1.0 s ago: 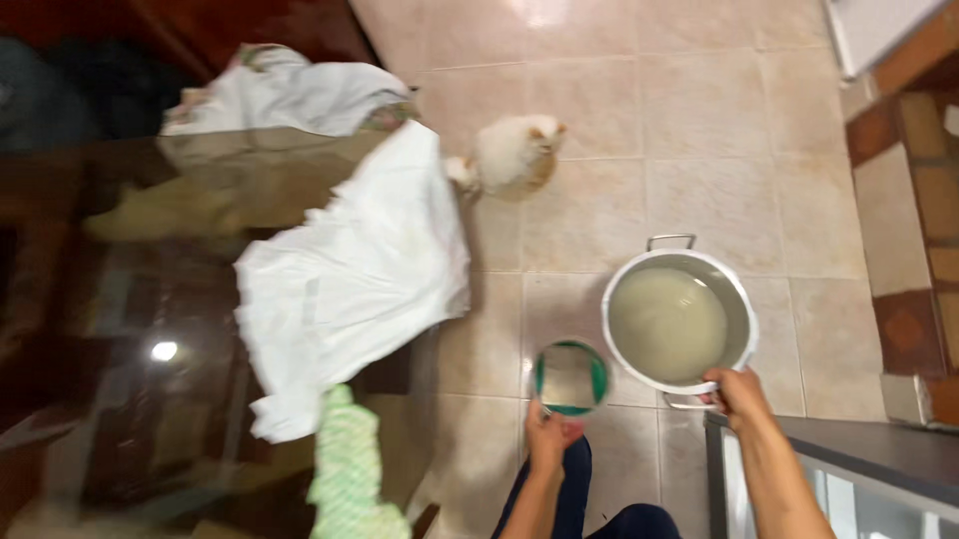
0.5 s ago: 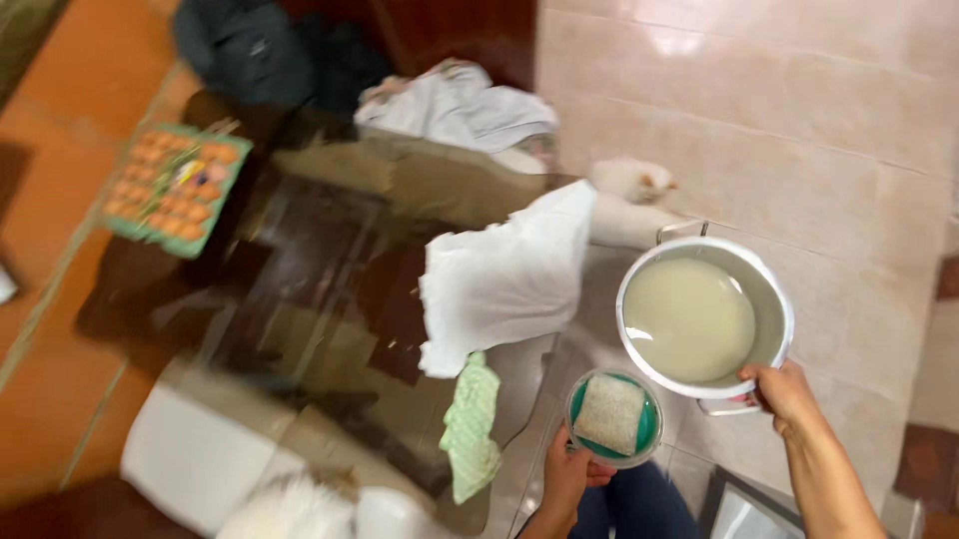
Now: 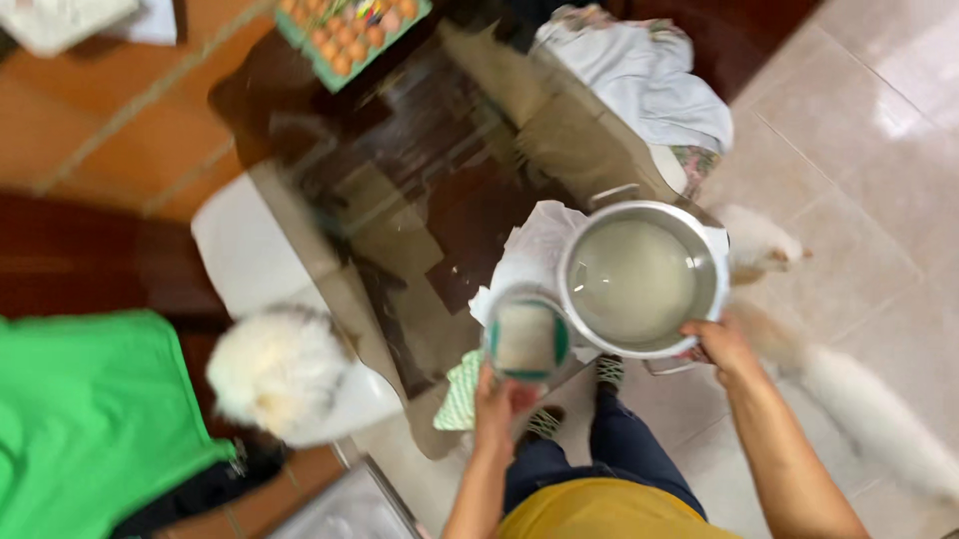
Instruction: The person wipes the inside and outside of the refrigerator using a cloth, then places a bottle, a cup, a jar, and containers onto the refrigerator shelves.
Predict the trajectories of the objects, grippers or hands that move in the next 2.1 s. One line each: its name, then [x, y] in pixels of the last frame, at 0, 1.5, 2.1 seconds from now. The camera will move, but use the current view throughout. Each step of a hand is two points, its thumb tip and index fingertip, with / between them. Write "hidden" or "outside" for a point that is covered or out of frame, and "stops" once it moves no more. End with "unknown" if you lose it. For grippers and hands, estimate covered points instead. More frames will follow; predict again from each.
metal pot with two handles: [643, 279] [551, 248] [551, 248]
round green soap tub with sponge: [526, 338] [440, 284] [440, 284]
green and white striped cloth: [460, 392] [488, 369] [555, 303]
left hand: [513, 384]/[491, 357] [466, 383]/[456, 386] [527, 301]/[510, 288]
right hand: [683, 332]/[685, 321] [527, 302]/[517, 264] [560, 292]/[530, 275]

